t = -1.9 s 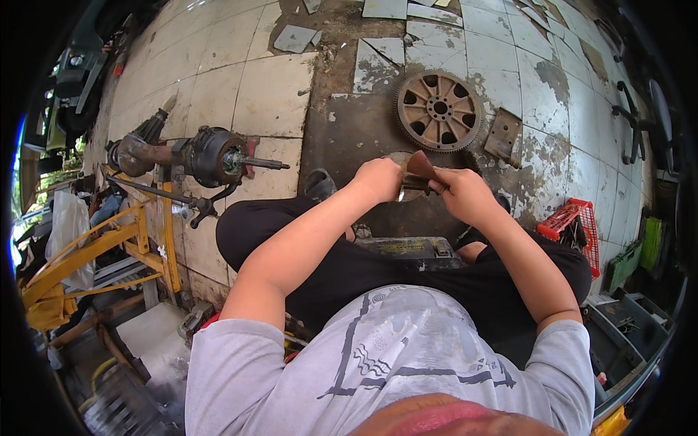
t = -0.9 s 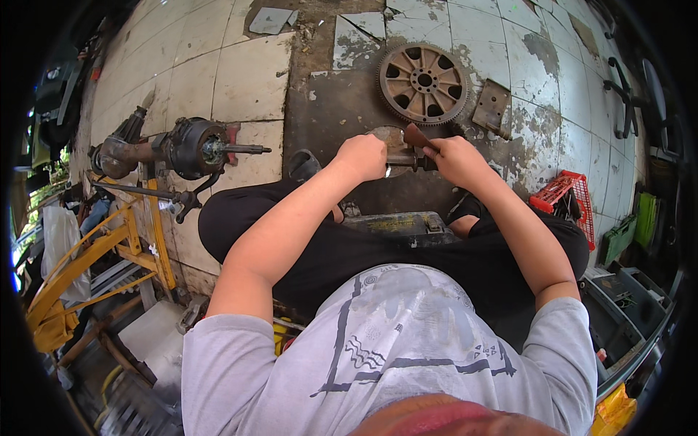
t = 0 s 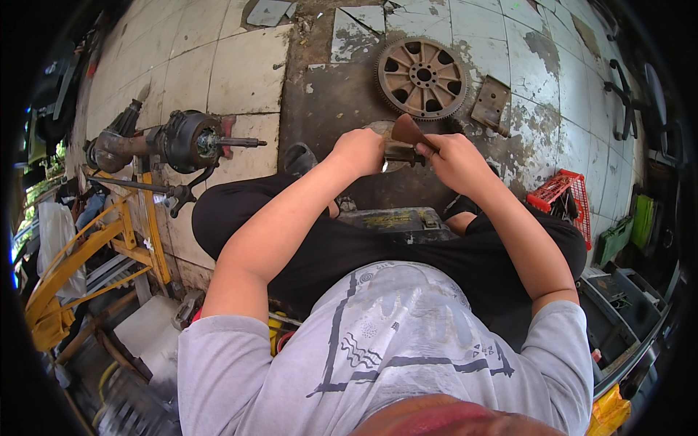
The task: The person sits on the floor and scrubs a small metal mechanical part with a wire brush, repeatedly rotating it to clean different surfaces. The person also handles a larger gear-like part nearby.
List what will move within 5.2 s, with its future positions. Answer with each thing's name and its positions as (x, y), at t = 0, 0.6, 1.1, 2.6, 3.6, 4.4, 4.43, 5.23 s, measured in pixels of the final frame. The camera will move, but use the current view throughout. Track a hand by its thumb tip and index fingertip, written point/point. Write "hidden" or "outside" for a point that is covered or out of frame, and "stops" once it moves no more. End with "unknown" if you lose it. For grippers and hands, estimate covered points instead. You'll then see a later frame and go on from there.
brown sandpaper piece: (409, 132) (403, 143) (405, 137) (435, 117) (415, 146) (413, 142) (412, 140) (415, 136)
right hand: (420, 149)/(422, 150) (420, 148)/(423, 148) (419, 149)/(423, 150) (443, 129)/(443, 123) (431, 152)/(422, 143) (420, 148)/(425, 150) (420, 147)/(426, 149) (425, 143)/(430, 146)

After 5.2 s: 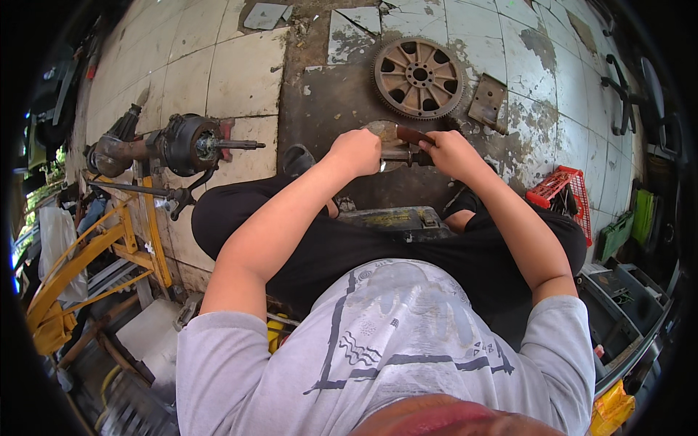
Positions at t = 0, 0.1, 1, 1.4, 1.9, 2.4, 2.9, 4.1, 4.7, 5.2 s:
brown sandpaper piece: (411, 135) (406, 133) (411, 124) (404, 133) (405, 136) (404, 137) (406, 140) (401, 135) (396, 145) (402, 134)

